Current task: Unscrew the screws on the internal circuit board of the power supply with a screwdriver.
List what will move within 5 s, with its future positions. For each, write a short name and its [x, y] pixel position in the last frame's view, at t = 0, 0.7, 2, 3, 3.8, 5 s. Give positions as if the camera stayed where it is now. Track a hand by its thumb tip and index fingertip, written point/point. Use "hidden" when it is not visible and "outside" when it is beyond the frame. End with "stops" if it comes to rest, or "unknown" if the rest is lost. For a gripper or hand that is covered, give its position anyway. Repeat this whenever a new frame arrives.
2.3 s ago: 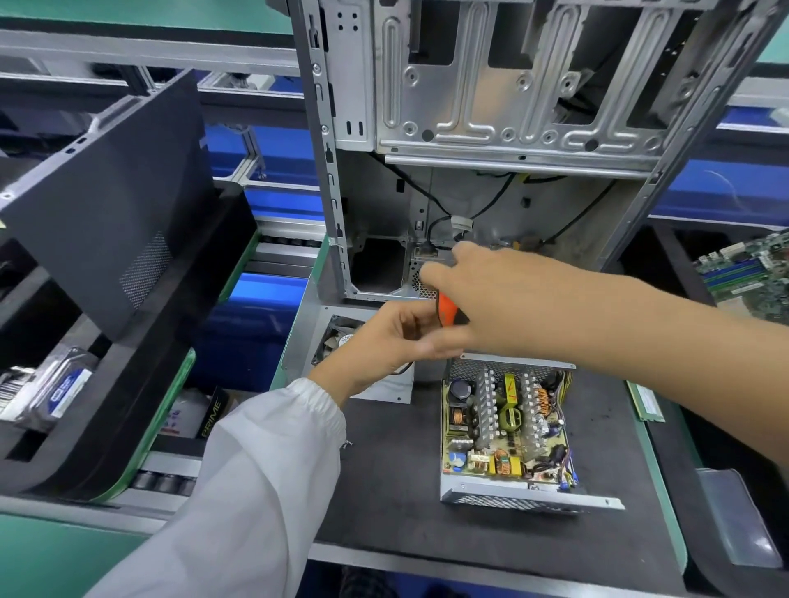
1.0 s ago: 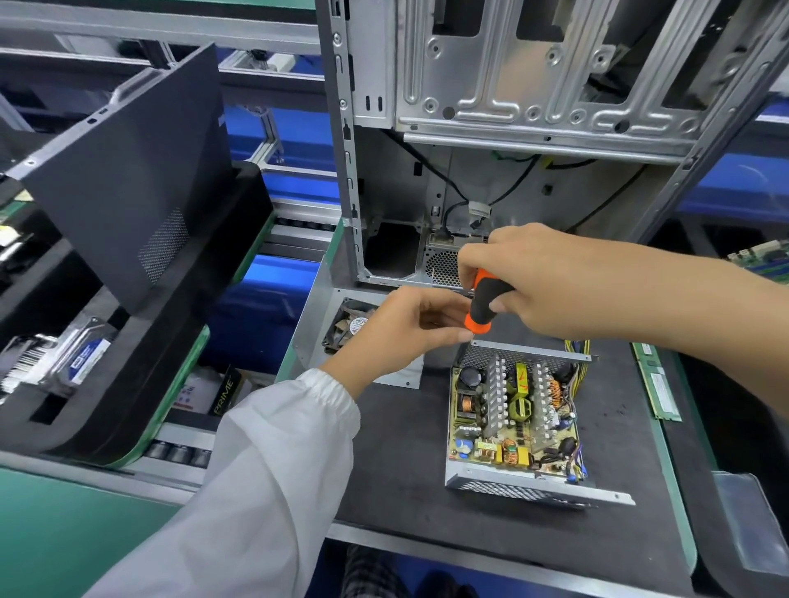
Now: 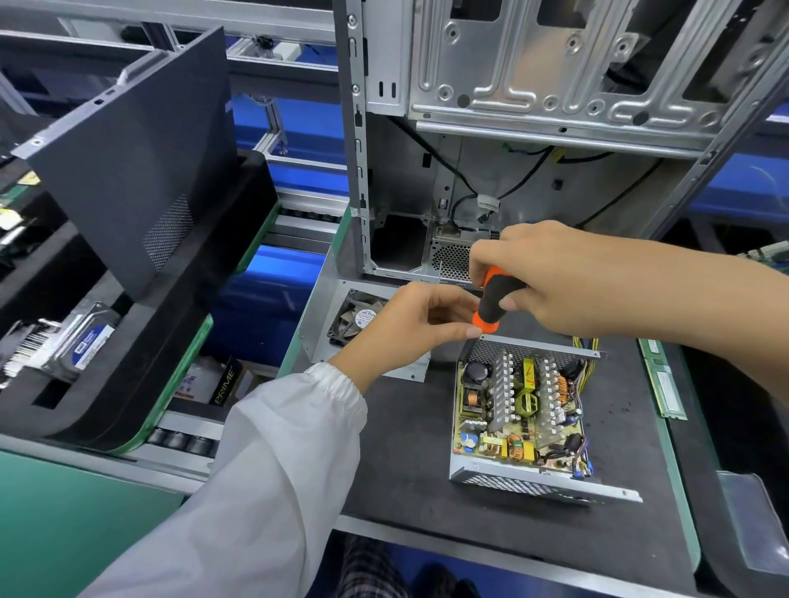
orange and black screwdriver: [491, 307] [487, 310] [510, 299] [585, 266] [506, 336] [501, 401]
left hand: [475, 330]/[482, 310] [476, 333]/[483, 309] [440, 367]/[447, 369] [495, 355]/[474, 345] [439, 429]/[440, 428] [453, 447]/[454, 441]
right hand: [490, 303]/[471, 285] [486, 304]/[468, 288] [506, 292]/[490, 270] [597, 248]/[575, 234] [517, 306]/[523, 303] [483, 409]/[505, 374]

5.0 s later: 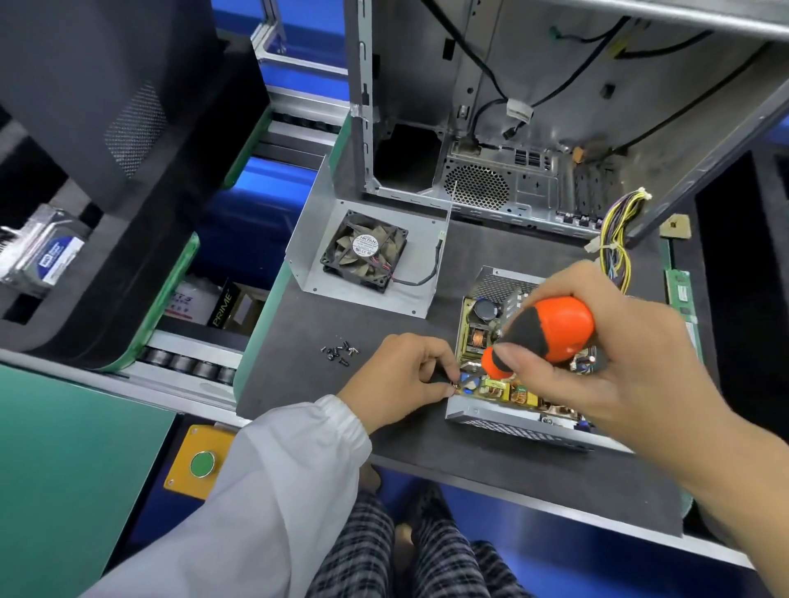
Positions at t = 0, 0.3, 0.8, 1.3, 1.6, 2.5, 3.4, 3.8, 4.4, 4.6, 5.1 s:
orange and black screwdriver: [518, 346] [519, 337] [551, 342] [519, 349] [519, 329] [508, 315] [518, 348] [511, 358] [510, 355] [531, 368] [527, 361]
left hand: [451, 387]/[452, 381] [484, 371]/[480, 350] [506, 375]/[510, 374] [497, 383]/[459, 355] [512, 390]/[485, 364] [496, 371]/[471, 350] [511, 354]/[551, 348] [504, 384]/[493, 344] [508, 385]/[512, 357] [507, 383]/[459, 353] [512, 384]/[464, 359]
right hand: [495, 356]/[525, 316] [502, 359]/[503, 316] [517, 391]/[569, 319] [521, 356]/[489, 326] [455, 341]/[533, 308] [472, 318]/[518, 278] [583, 328]/[498, 295] [478, 322]/[540, 300] [519, 334]/[537, 311] [532, 384]/[507, 329] [544, 367]/[512, 328]

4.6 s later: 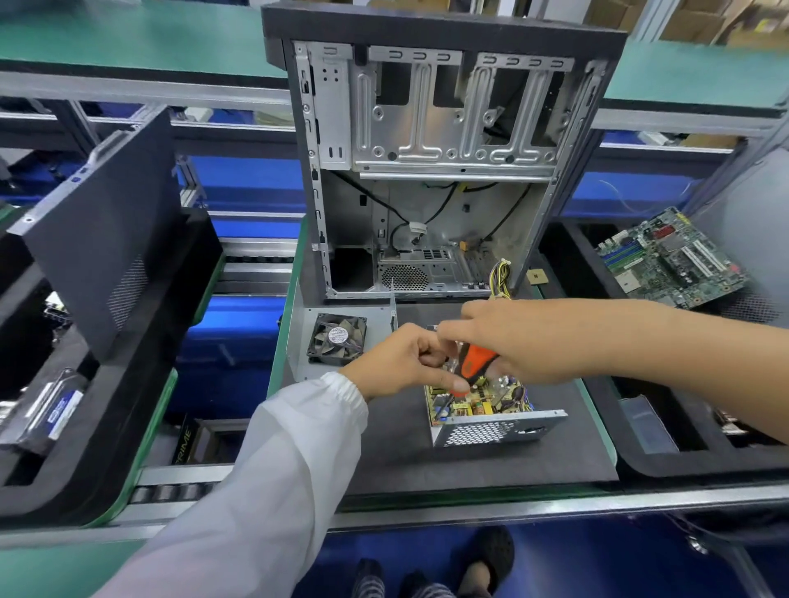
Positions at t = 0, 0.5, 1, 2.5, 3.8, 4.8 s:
orange and black screwdriver: [472, 365] [469, 363] [467, 361] [462, 343] [460, 345] [508, 318]
left hand: [465, 388]/[430, 373] [468, 387]/[434, 383] [458, 382]/[436, 376] [468, 389]/[463, 365] [420, 386]/[420, 383] [433, 418]/[434, 415]
right hand: [476, 374]/[452, 347] [479, 363]/[455, 347] [457, 369]/[452, 341] [430, 357]/[467, 328] [470, 343]/[446, 334] [513, 315]/[507, 300]

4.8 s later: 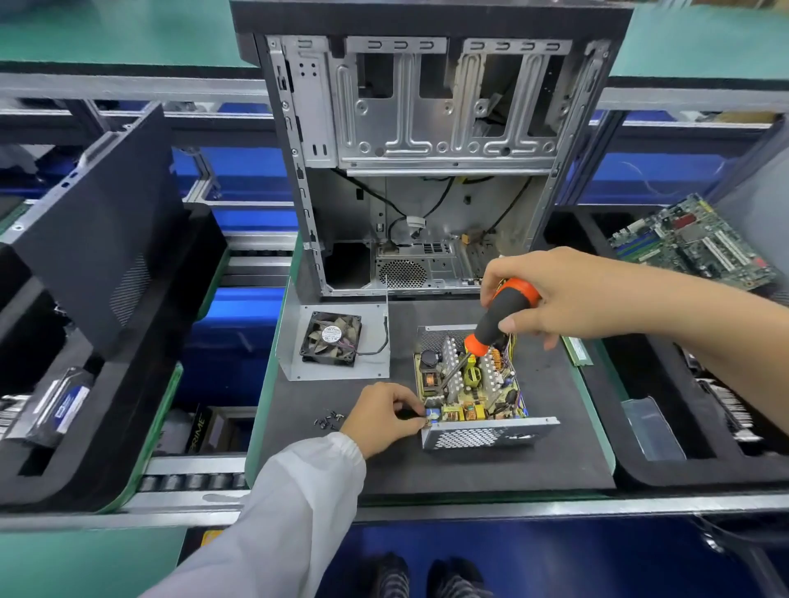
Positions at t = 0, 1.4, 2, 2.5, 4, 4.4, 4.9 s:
orange and black screwdriver: [489, 327] [454, 355] [439, 365] [439, 370] [450, 375] [448, 376] [438, 380]
right hand: [495, 324]/[488, 309] [451, 363]/[444, 341] [437, 371]/[429, 354] [427, 374]/[433, 350] [461, 353]/[441, 345] [449, 353]/[442, 352] [394, 355]/[433, 342]

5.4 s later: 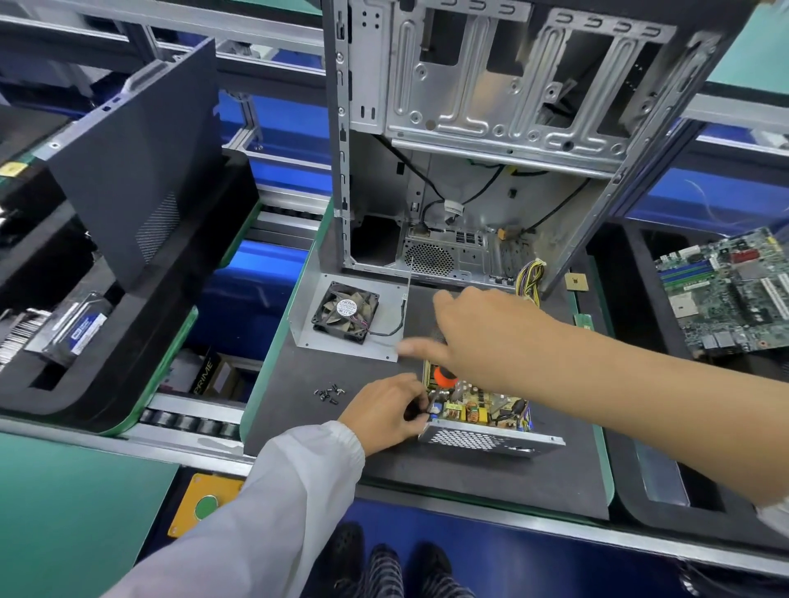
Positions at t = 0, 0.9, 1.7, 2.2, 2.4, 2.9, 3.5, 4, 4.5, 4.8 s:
orange and black screwdriver: [445, 375] [448, 369] [474, 359] [473, 366] [477, 369] [474, 364] [527, 330] [633, 318] [649, 355] [640, 366]
left hand: [424, 412]/[420, 406] [426, 412]/[421, 408] [425, 409]/[422, 407] [425, 403]/[425, 400] [422, 406]/[424, 405] [421, 406]/[419, 405] [434, 337]/[442, 353] [533, 324]/[524, 350] [547, 396]/[533, 386] [544, 411]/[527, 391]
right hand: [399, 345]/[462, 330] [464, 352]/[432, 346] [464, 365]/[464, 352] [465, 365]/[474, 354] [471, 369]/[479, 360] [469, 365]/[476, 356] [524, 339]/[528, 317] [617, 304]/[630, 285] [636, 344]/[640, 325] [627, 359]/[631, 340]

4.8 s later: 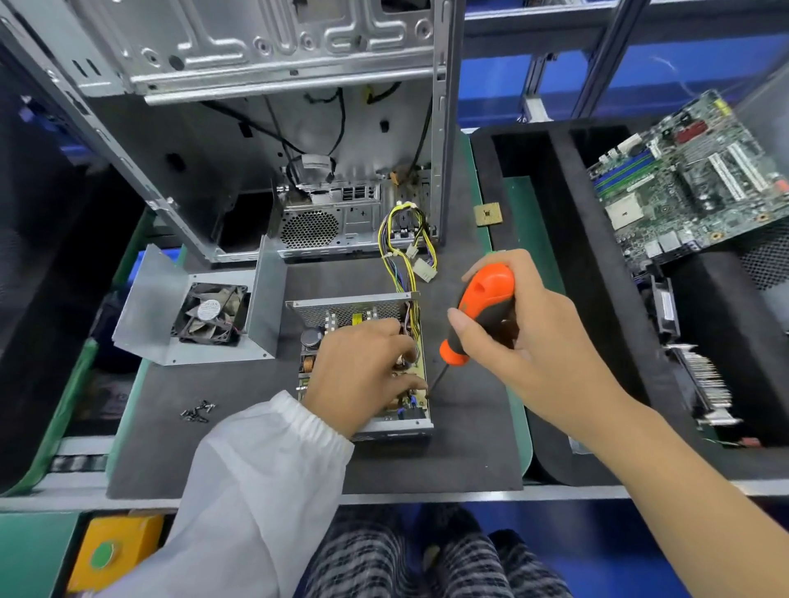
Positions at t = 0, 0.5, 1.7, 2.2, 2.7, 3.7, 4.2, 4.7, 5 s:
orange and black screwdriver: [472, 321] [465, 328] [455, 332] [456, 333] [437, 339] [405, 340] [422, 353] [434, 362] [437, 365]
left hand: [431, 381]/[410, 363] [431, 377]/[410, 371] [427, 372]/[410, 369] [428, 371]/[409, 372] [428, 370]/[415, 363] [428, 381]/[429, 360] [428, 383]/[410, 365] [443, 375]/[451, 357] [443, 389]/[453, 375]
right hand: [448, 317]/[466, 286] [440, 325]/[458, 292] [429, 329]/[449, 297] [432, 332]/[450, 297] [410, 346]/[428, 307] [356, 335]/[410, 301] [410, 362]/[407, 341] [394, 331]/[413, 302] [442, 348]/[393, 340]

